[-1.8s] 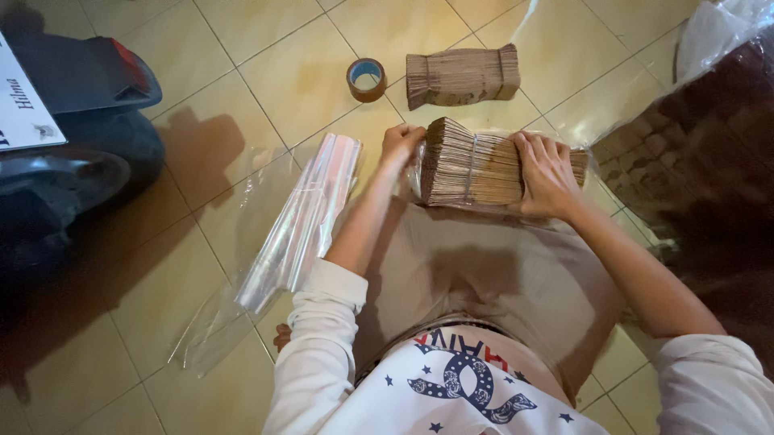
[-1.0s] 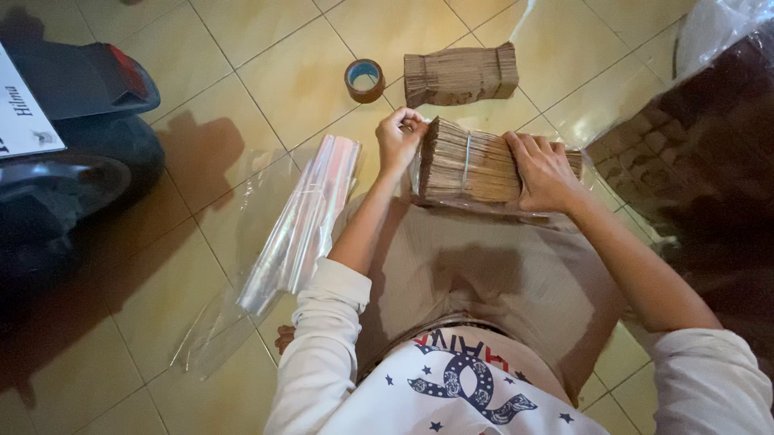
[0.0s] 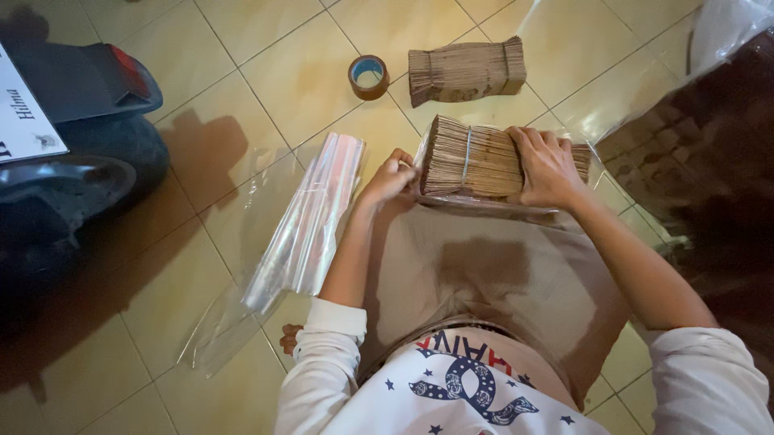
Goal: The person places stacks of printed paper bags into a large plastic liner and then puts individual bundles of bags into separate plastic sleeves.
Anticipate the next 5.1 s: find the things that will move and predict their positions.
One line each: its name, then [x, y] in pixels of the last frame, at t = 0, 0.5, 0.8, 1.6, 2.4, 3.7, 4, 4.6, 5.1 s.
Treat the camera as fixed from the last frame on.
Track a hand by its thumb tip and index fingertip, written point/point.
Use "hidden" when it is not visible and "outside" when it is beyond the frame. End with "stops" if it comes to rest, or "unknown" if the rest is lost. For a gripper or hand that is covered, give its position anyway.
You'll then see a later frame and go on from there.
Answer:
large clear plastic liner bag: [498, 175] [495, 175] [494, 169] [495, 153] [505, 136] [495, 144] [485, 143] [488, 146] [488, 132]
stack of brown paper bags: [504, 163] [501, 161] [498, 168] [490, 167] [490, 167] [490, 171] [479, 170] [481, 171] [478, 159]
left hand: [419, 166]/[414, 164] [419, 153]/[420, 155] [432, 124]/[429, 135] [449, 90]/[444, 94] [388, 74]/[389, 75] [397, 159]/[405, 140] [384, 156]/[403, 143] [377, 166]/[397, 149] [368, 145]/[393, 128]
right hand: [511, 199]/[512, 128] [508, 195]/[506, 127] [508, 199]/[498, 133] [528, 152]/[530, 117] [647, 96]/[659, 110] [583, 162]/[567, 147] [535, 205]/[532, 164] [528, 201]/[527, 172] [514, 192]/[531, 162]

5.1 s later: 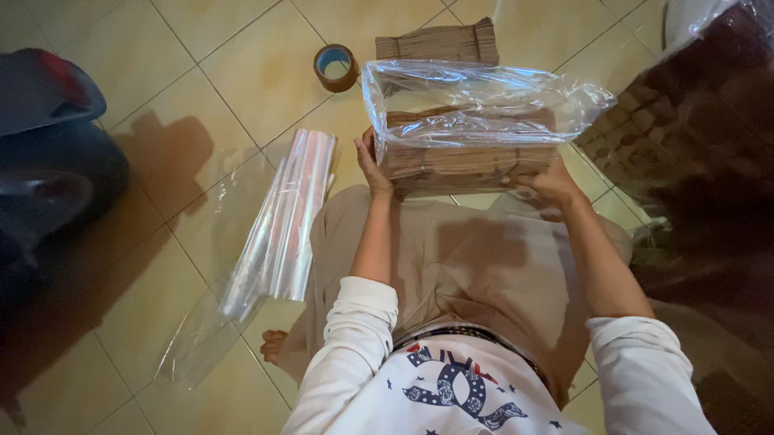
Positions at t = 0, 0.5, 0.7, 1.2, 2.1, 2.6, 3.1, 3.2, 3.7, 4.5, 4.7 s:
large clear plastic liner bag: [478, 123] [479, 123] [481, 123] [497, 122] [492, 177] [493, 177] [493, 170] [492, 171] [501, 186] [493, 189] [491, 190]
stack of brown paper bags: [468, 151] [471, 149] [469, 150] [478, 146] [489, 157] [490, 162] [490, 158] [491, 159] [501, 169] [492, 170] [490, 169]
left hand: [354, 141]/[379, 122] [359, 155]/[378, 130] [360, 145]/[375, 120] [412, 177]/[376, 122] [429, 178]/[413, 135] [427, 182]/[413, 141] [423, 169]/[412, 136] [427, 176]/[413, 135] [417, 105]/[434, 132] [435, 114]/[440, 140] [432, 113]/[431, 141]
right hand: [506, 184]/[522, 152] [570, 147]/[544, 124] [641, 109]/[619, 88] [472, 143]/[459, 132] [450, 233]/[451, 191] [442, 234]/[440, 195] [439, 230]/[435, 198] [440, 228]/[438, 195] [445, 210]/[457, 149] [436, 210]/[446, 148] [436, 210]/[444, 150]

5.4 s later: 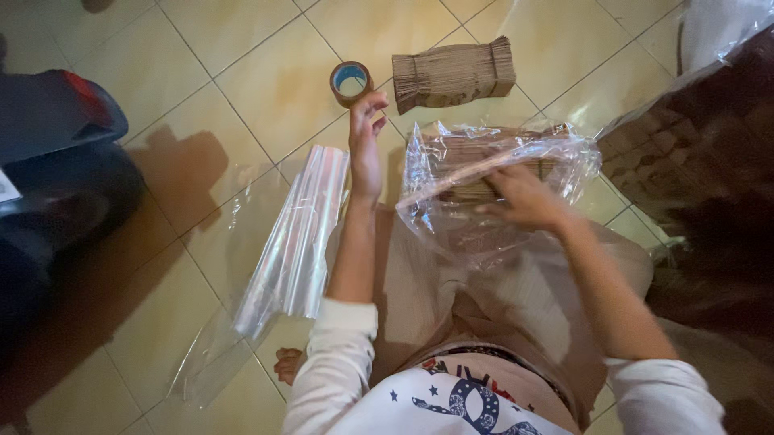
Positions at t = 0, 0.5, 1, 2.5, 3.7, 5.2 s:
large clear plastic liner bag: [498, 181] [487, 141] [488, 141] [480, 162] [470, 158] [499, 142]
stack of brown paper bags: [493, 164] [475, 177] stops
banded bundle of brown paper bags: [452, 75] [452, 75] [452, 75] [435, 72] [543, 36] [490, 155]
left hand: [371, 121]/[388, 102] [385, 119]/[398, 93] [359, 154]/[367, 121] [428, 166]/[423, 160] [415, 163]/[406, 102] [416, 140]/[396, 60]
right hand: [478, 212]/[478, 163] [541, 166]/[543, 102] [637, 120]/[602, 97] [466, 105]/[453, 52] [572, 74]/[571, 13] [496, 178]/[464, 118]

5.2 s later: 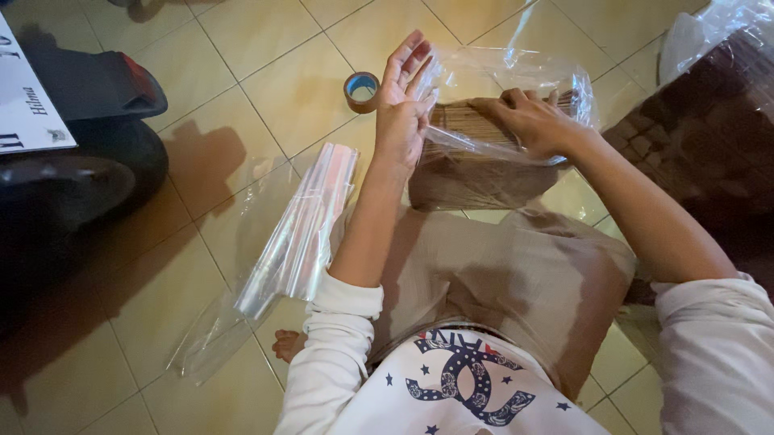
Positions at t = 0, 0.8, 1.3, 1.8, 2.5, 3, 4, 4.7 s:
large clear plastic liner bag: [502, 123] [489, 120] [491, 124] [459, 119] [469, 89] [454, 79] [454, 45] [454, 45]
stack of brown paper bags: [481, 184] [481, 184] [465, 171] [450, 176] [453, 149] [442, 135] [437, 99] [437, 99]
banded bundle of brown paper bags: [496, 127] [482, 126] [476, 129] [460, 125] [462, 95] [452, 80] [463, 38] [463, 38]
left hand: [426, 112]/[411, 35] [398, 106]/[379, 42] [415, 124]/[404, 93] [378, 94]/[381, 92] [377, 28]/[386, 29] [364, 30]/[364, 28] [615, 268]/[617, 260] [607, 248]/[616, 241]
right hand: [499, 158]/[470, 99] [496, 161]/[477, 103] [629, 70]/[643, 40] [545, 77]/[539, 68] [577, 35]/[572, 41] [576, 28]/[580, 20] [620, 356]/[620, 344] [580, 334]/[569, 322]

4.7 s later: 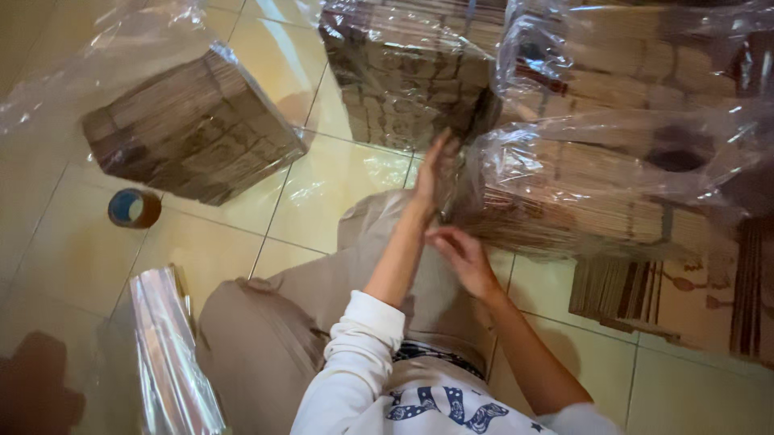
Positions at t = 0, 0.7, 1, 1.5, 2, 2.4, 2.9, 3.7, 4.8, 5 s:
left hand: [436, 144]/[447, 132] [303, 1]/outside outside outside outside outside outside outside outside outside
right hand: [436, 244]/[428, 237] [367, 26]/[368, 11] outside outside outside outside outside outside outside outside

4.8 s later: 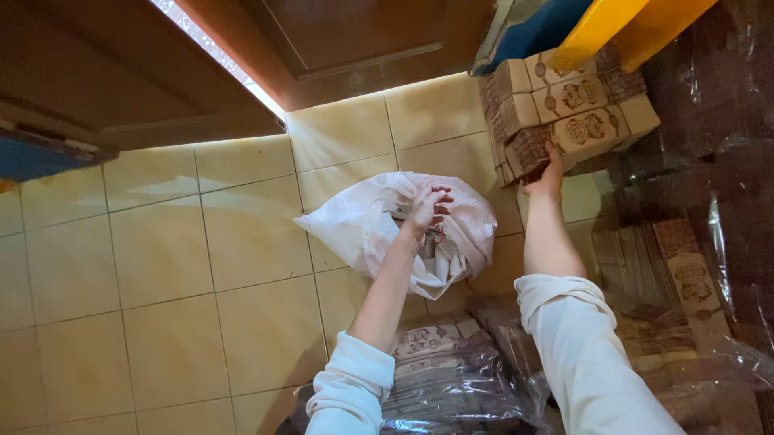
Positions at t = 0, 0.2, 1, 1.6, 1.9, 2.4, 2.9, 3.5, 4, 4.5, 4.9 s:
bundle of printed paper bags: [580, 133] [583, 143] [327, 352] outside outside outside outside hidden hidden hidden hidden
bundle of printed paper bags: [571, 98] [571, 98] [571, 98] [571, 98] [571, 98] [571, 98] [571, 98] [571, 98] [571, 98] [553, 119] [554, 122]
left hand: [442, 193]/[448, 190] [436, 192]/[443, 191] [241, 328]/[264, 274] outside outside outside outside [348, 337]/[343, 304] [400, 220]/[399, 211] [392, 220]/[395, 211] [391, 216]/[394, 209]
right hand: [548, 138]/[536, 142] [565, 143]/[548, 137] [346, 321]/[324, 309] outside outside outside outside [508, 151]/[502, 140] [525, 142]/[521, 163] [519, 127]/[504, 130] [525, 134]/[509, 129]

